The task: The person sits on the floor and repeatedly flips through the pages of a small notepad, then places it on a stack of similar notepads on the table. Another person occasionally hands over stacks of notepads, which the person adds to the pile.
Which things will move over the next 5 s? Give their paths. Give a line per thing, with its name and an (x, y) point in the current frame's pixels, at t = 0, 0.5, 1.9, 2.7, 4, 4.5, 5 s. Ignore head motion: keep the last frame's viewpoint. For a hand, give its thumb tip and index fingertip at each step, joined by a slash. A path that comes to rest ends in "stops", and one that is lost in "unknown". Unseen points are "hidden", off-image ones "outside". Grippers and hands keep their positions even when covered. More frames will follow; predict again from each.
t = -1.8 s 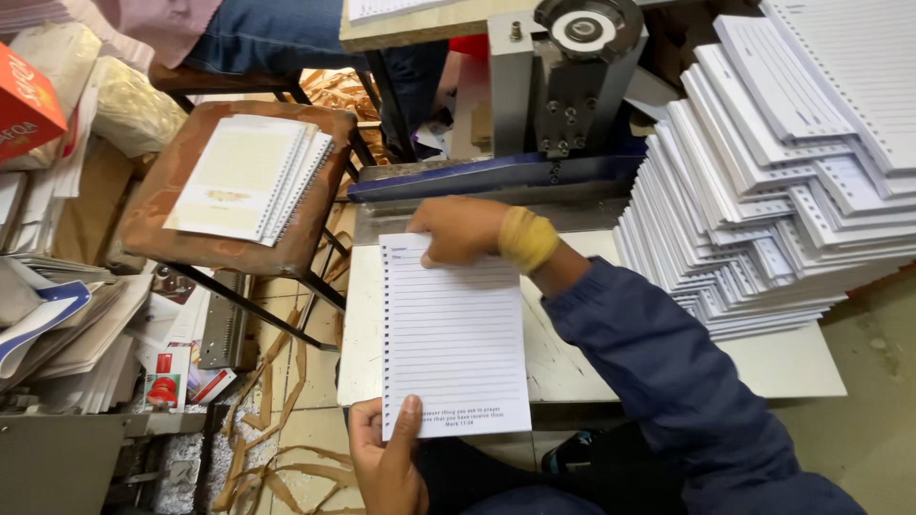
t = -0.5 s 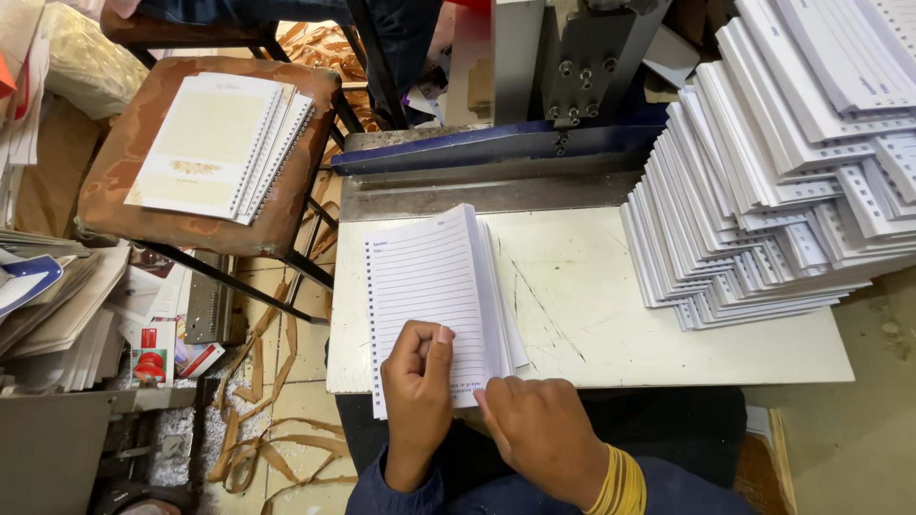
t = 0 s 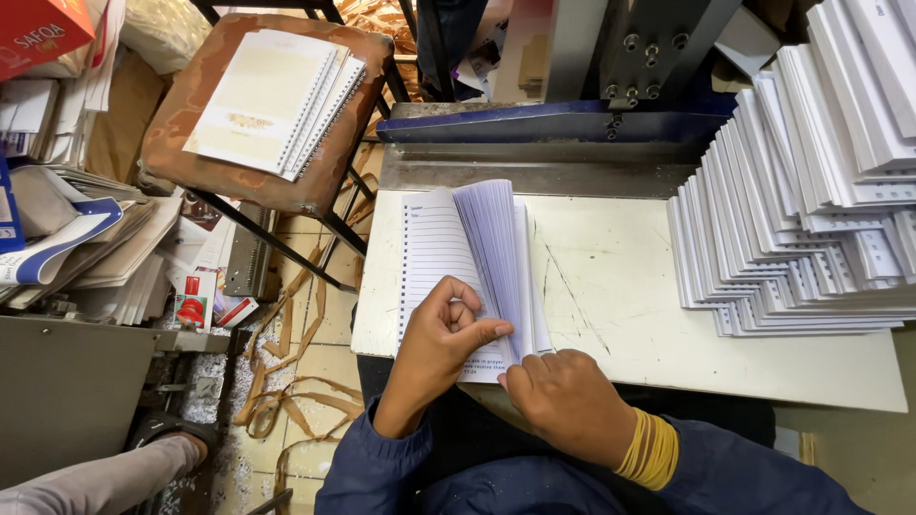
left hand: (509, 324)/(475, 315) (508, 319)/(472, 324) (509, 323)/(474, 314) (506, 317)/(465, 273) (493, 320)/(430, 258) (513, 330)/(468, 270) (513, 329)/(467, 268)

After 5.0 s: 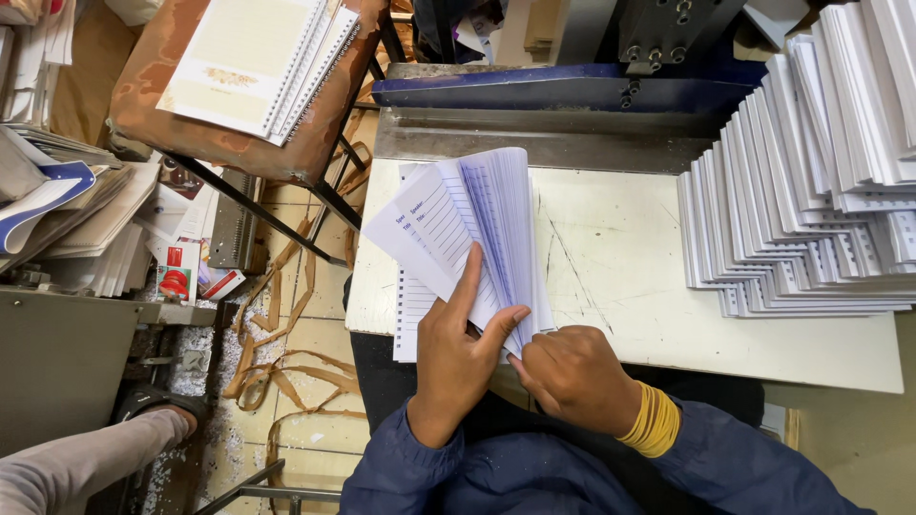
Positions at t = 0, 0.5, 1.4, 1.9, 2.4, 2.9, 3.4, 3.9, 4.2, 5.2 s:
left hand: (522, 313)/(474, 247) (521, 310)/(473, 247) (524, 317)/(474, 253) (519, 314)/(472, 252) (524, 322)/(477, 259) (520, 317)/(475, 257) (484, 312)/(440, 257) (524, 317)/(464, 250) (521, 314)/(466, 251) (521, 317)/(480, 256)

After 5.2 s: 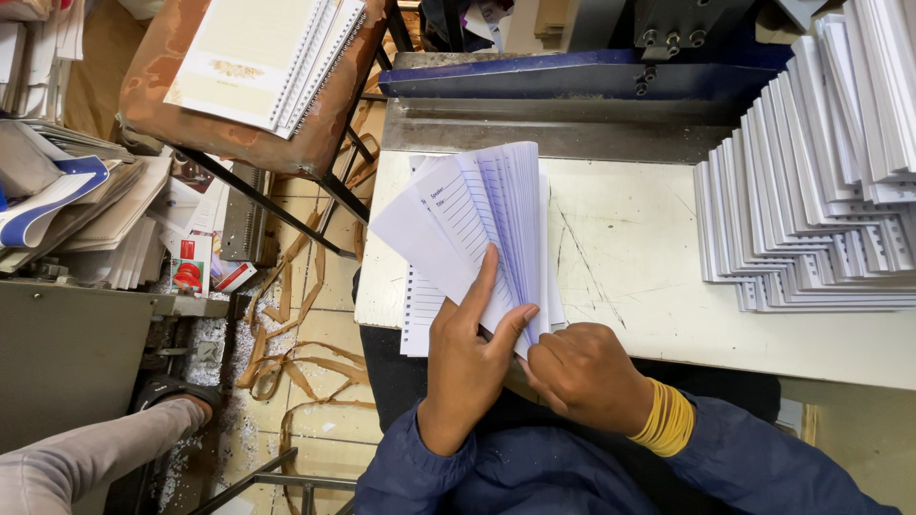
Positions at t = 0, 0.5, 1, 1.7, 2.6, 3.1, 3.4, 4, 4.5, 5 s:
bundle of lined punched notepad pages: (465, 242) (461, 240) (463, 241) (462, 240) (456, 243) (446, 254) (464, 256) (719, 315) (685, 318) (652, 294)
left hand: (531, 312)/(490, 251) (506, 299)/(495, 245) (534, 308)/(484, 246) (523, 304)/(479, 244) (535, 311)/(474, 247) (505, 312)/(426, 253) (521, 326)/(455, 247) (646, 324)/(666, 299) (620, 333)/(645, 313) (614, 325)/(622, 314)
right hand: (525, 360)/(556, 376) (522, 358)/(556, 377) (530, 362)/(555, 375) (526, 360)/(557, 375) (522, 361)/(555, 376) (535, 334)/(541, 336) (509, 271)/(497, 250) (746, 328)/(711, 300) (708, 333)/(705, 309) (717, 342)/(717, 306)

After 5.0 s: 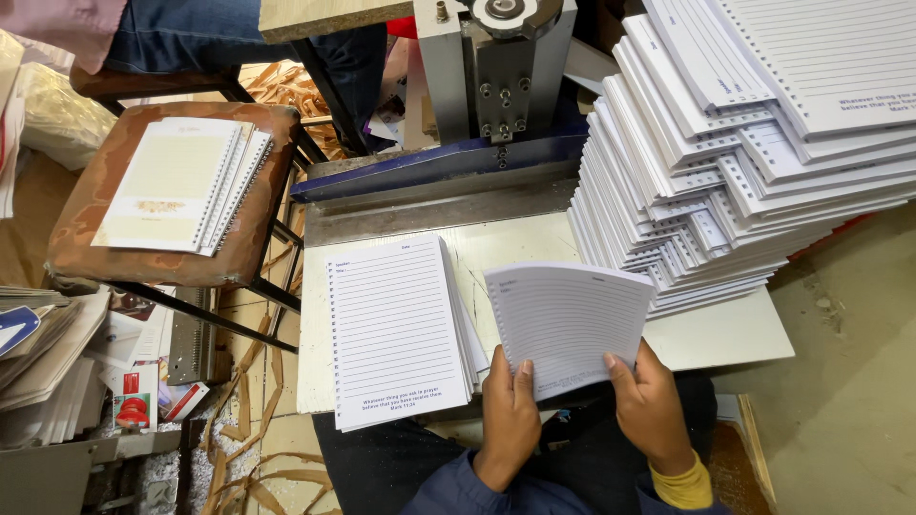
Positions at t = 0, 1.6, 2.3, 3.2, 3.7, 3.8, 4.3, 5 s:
bundle of lined punched notepad pages: (568, 326) (768, 32) (768, 32) (768, 32) (768, 32) (768, 32) (768, 32) hidden
left hand: (523, 360)/(531, 349) (507, 405)/(527, 389) (395, 332)/(410, 324) (377, 400)/(339, 361) (407, 394)/(355, 352) (411, 393)/(357, 351) (418, 385)/(370, 344) (447, 356)/(412, 344)

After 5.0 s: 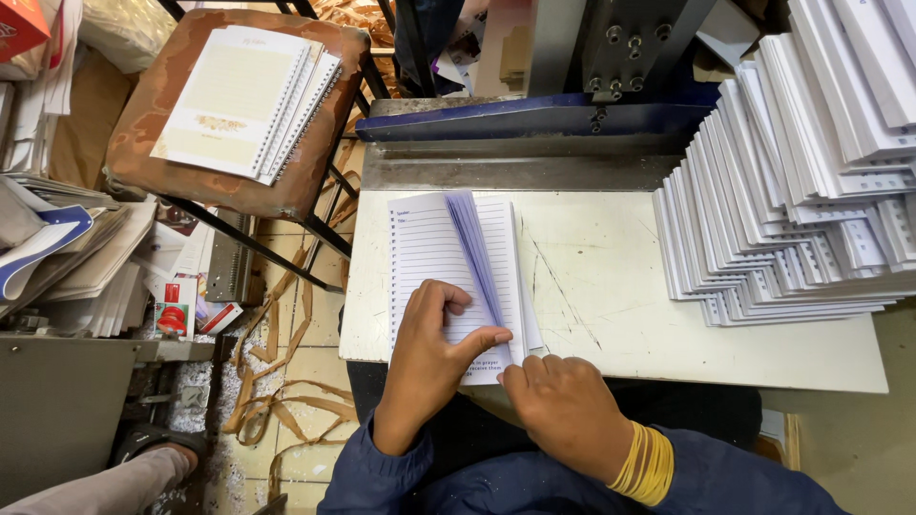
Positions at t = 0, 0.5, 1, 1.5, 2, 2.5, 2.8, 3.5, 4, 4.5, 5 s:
left hand: (507, 332)/(468, 311) (506, 331)/(466, 310) (506, 330)/(464, 309) (485, 331)/(480, 317) (503, 329)/(470, 320) (502, 331)/(448, 262) (500, 328)/(446, 262) (507, 333)/(454, 268) (483, 329)/(435, 264) (507, 336)/(462, 278) (479, 333)/(435, 275)

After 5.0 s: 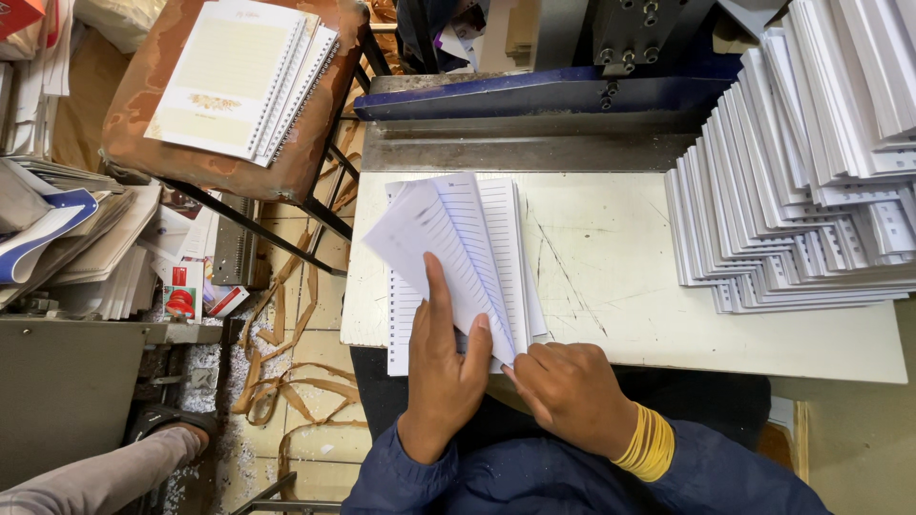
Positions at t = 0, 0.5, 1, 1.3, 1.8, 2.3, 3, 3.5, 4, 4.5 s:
left hand: (481, 318)/(436, 258) (514, 323)/(463, 262) (507, 320)/(459, 259) (504, 318)/(456, 257) (502, 318)/(456, 257) (500, 317)/(459, 253) (494, 312)/(466, 251) (487, 310)/(448, 249) (442, 306)/(444, 251) (442, 300)/(444, 256)
right hand: (509, 367)/(537, 384) (514, 365)/(538, 384) (505, 371)/(539, 363) (495, 379)/(521, 325) (489, 388)/(508, 335) (498, 388)/(510, 333) (486, 384)/(505, 323) (498, 382)/(515, 313) (503, 368)/(543, 389) (503, 360)/(526, 385)

